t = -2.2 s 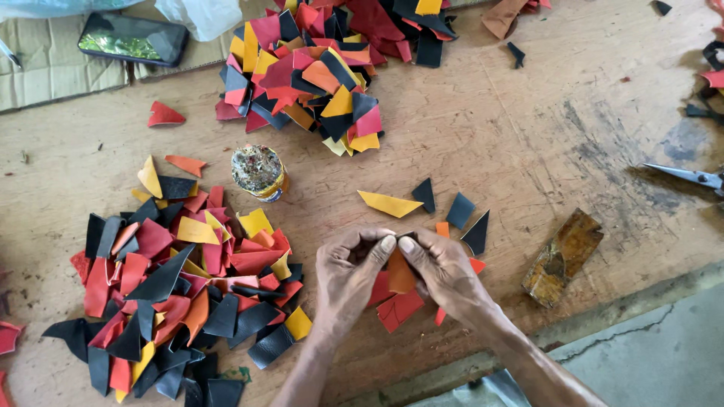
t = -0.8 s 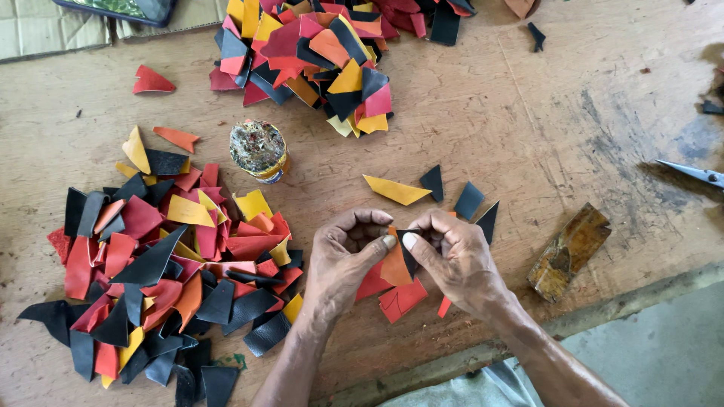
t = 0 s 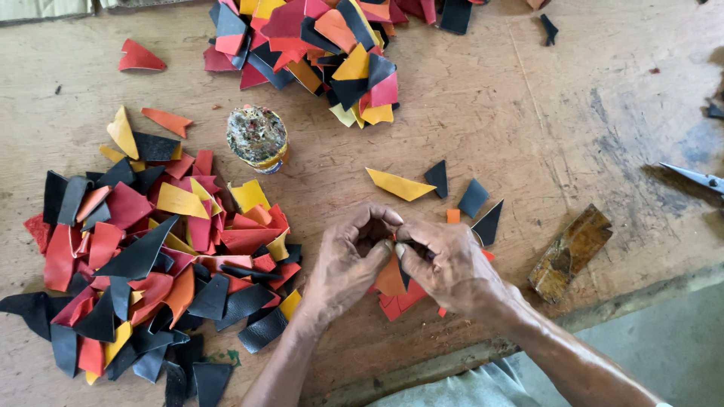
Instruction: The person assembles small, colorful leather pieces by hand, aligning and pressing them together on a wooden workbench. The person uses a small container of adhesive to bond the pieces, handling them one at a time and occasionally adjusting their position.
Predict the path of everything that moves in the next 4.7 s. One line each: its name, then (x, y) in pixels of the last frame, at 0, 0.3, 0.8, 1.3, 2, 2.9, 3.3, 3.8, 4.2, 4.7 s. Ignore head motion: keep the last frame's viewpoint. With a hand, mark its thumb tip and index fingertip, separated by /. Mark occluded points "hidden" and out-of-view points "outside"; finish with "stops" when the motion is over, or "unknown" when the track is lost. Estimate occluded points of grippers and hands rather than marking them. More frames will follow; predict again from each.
orange and black leather piece: (394, 272) (397, 273) (398, 242) (398, 240) (401, 234) (400, 247) (422, 178) (370, 56) stops
short red leather strip: hidden hidden hidden hidden hidden hidden (404, 252) (404, 252) (405, 232) (381, 216)
small crimson leather strip: hidden hidden hidden hidden hidden hidden (429, 256) (429, 256) (426, 225) (425, 228)
left hand: (391, 245)/(400, 222) (386, 246)/(401, 212) (387, 227)/(382, 218) (382, 227)/(378, 215) (396, 241)/(382, 204) (387, 221)/(393, 212) (343, 207)/(337, 187) (395, 268)/(391, 226) (390, 232)/(384, 225) (364, 215)/(361, 204)
right hand: (400, 252)/(400, 244) (401, 246)/(400, 248) (399, 256)/(409, 248) (397, 241)/(393, 243) (417, 255)/(417, 256) (413, 270)/(408, 266) (442, 174)/(416, 162) (479, 212)/(473, 195) (441, 253)/(439, 229) (436, 226)/(429, 218)

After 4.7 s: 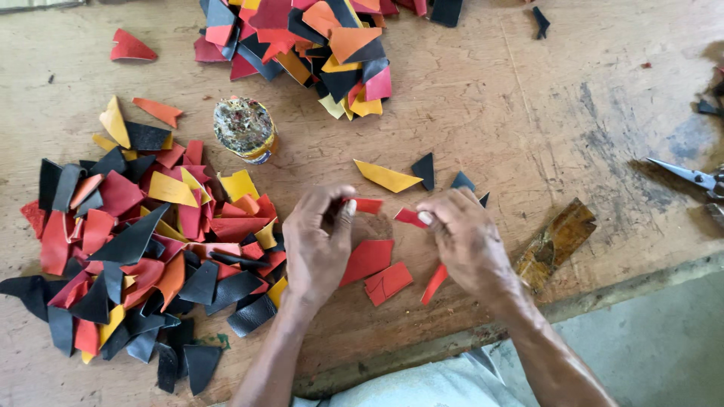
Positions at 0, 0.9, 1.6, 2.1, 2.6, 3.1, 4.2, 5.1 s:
short red leather strip: (366, 206) (369, 206) (360, 200) (360, 200) (376, 206) (385, 220) (388, 225) (386, 236)
notched orange leather strip: (436, 215) (436, 215) (436, 215) (443, 202) (420, 212) (429, 227) (402, 228) (394, 237)
small crimson leather strip: (412, 217) (377, 225) (383, 222) (401, 232) (401, 232) (401, 232) hidden hidden
left hand: (351, 205)/(347, 193) (370, 218)/(373, 200) (377, 221)/(381, 204) (344, 194)/(342, 171) (371, 216)/(362, 195) (375, 229)/(378, 211) (390, 234)/(382, 208) (387, 222)/(390, 212)
right hand: (422, 215)/(416, 208) (453, 219)/(442, 203) (435, 237)/(449, 213) (443, 228)/(452, 205) (427, 227)/(429, 204) (437, 229)/(435, 216) (416, 227)/(413, 214) (404, 221)/(405, 213)

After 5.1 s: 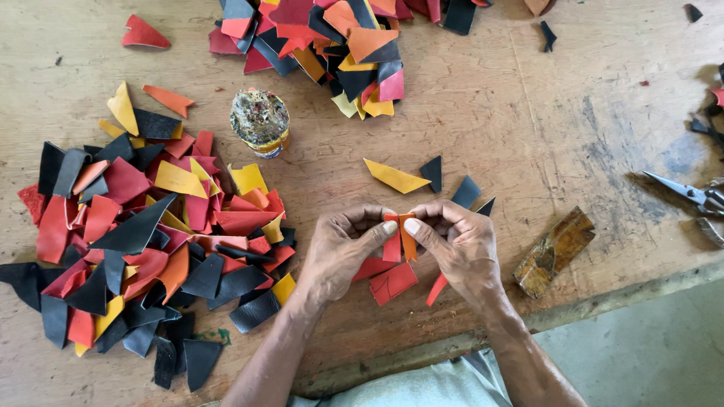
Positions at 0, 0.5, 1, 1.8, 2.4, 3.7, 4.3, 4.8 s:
short red leather strip: (391, 239) (392, 244) (393, 242) (395, 232) (389, 221) (386, 215) (388, 213) (384, 245)
notched orange leather strip: (408, 239) (409, 244) (411, 241) (410, 231) (403, 221) (401, 212) (404, 213) (397, 232)
left hand: (392, 225)/(395, 216) (394, 228)/(398, 223) (392, 231)/(397, 215) (394, 230)/(395, 208) (390, 218)/(389, 196) (398, 232)/(396, 208) (387, 221)/(390, 214) (387, 221)/(377, 209)
right hand: (409, 225)/(410, 217) (406, 227)/(407, 221) (410, 224)/(410, 218) (413, 230)/(411, 212) (412, 232)/(409, 201) (405, 228)/(412, 192) (399, 229)/(393, 225) (391, 254)/(403, 249)

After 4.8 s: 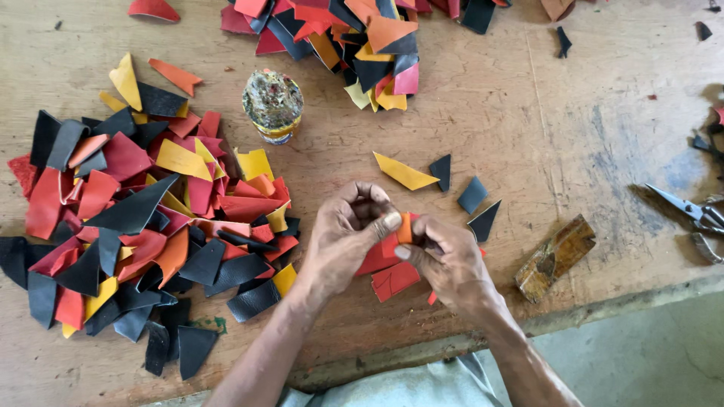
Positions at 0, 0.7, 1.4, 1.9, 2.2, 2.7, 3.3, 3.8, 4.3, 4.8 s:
short red leather strip: (391, 241) (390, 238) (335, 105) stops
notched orange leather strip: (405, 228) (401, 224) (346, 97) stops
red leather rectangle with pen marks: (395, 282) (395, 282) (395, 282) (395, 282) (395, 282) (392, 256) (398, 221) (396, 217) (404, 223) (402, 215)
pointed black leather piece: (484, 222) (484, 222) (484, 222) (497, 221) (513, 212) (495, 225) (499, 221) (466, 227) (459, 225) (469, 224)
wide angular red leather piece: (374, 261) (374, 261) (374, 261) (374, 261) (374, 261) (378, 233) hidden hidden hidden (398, 234)
left hand: (396, 217)/(386, 204) (392, 220)/(387, 205) (364, 195)/(363, 187) (369, 198)/(365, 187) (385, 216)/(385, 200) (381, 233)/(374, 218) (380, 224)/(382, 215) (390, 231)/(378, 202) (371, 241)/(401, 196) (374, 200)/(376, 178)
right hand: (396, 250)/(407, 246) (417, 250)/(417, 235) (499, 156)/(500, 137) (485, 220)/(502, 202) (508, 216)/(511, 203) (490, 229)/(488, 211) (497, 221)/(495, 210) (456, 229)/(458, 223) (442, 231)/(455, 233) (449, 228)/(458, 224)

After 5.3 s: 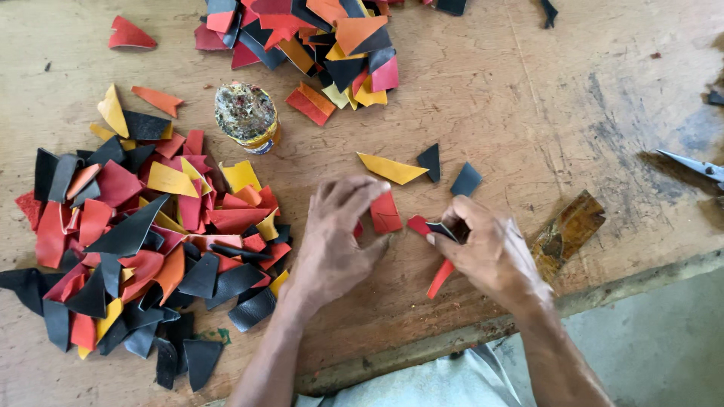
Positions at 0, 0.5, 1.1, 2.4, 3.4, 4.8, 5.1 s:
pointed black leather piece: (442, 230) (464, 216) (464, 217) (465, 212) (421, 213) (413, 209) (413, 210)
left hand: (385, 241)/(383, 190) (331, 183)/(329, 169) (346, 223)/(337, 203) (365, 204)/(355, 176) (398, 221)/(397, 195) (387, 205)/(396, 195) (392, 209)/(397, 197)
right hand: (434, 238)/(452, 236) (452, 226)/(460, 224) (452, 222)/(456, 216) (481, 205)/(456, 197) (427, 221)/(428, 194) (447, 195)/(421, 191) (444, 194)/(420, 191)

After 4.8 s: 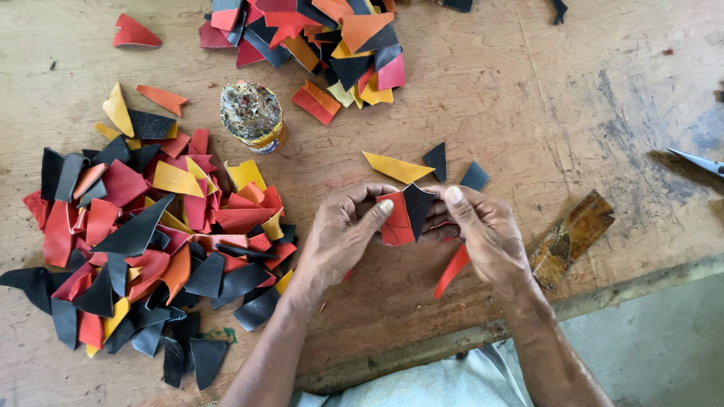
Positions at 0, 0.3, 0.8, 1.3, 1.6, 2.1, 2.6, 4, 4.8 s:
pointed black leather piece: (417, 208) (418, 209) (414, 217) (412, 221) (410, 224) (412, 213) (415, 217) (415, 199) (418, 201)
left hand: (391, 204)/(401, 194) (396, 208)/(401, 196) (394, 208)/(400, 199) (395, 211)/(400, 203) (396, 212)/(399, 208) (395, 213)/(400, 195) (397, 216)/(400, 198) (395, 214)/(395, 190) (399, 224)/(402, 197)
right hand: (452, 195)/(425, 190) (449, 193)/(424, 190) (419, 202)/(418, 193) (415, 203)/(416, 197) (409, 210)/(412, 197) (414, 208)/(406, 200) (414, 209)/(406, 203) (420, 219)/(417, 228) (421, 220)/(428, 239)

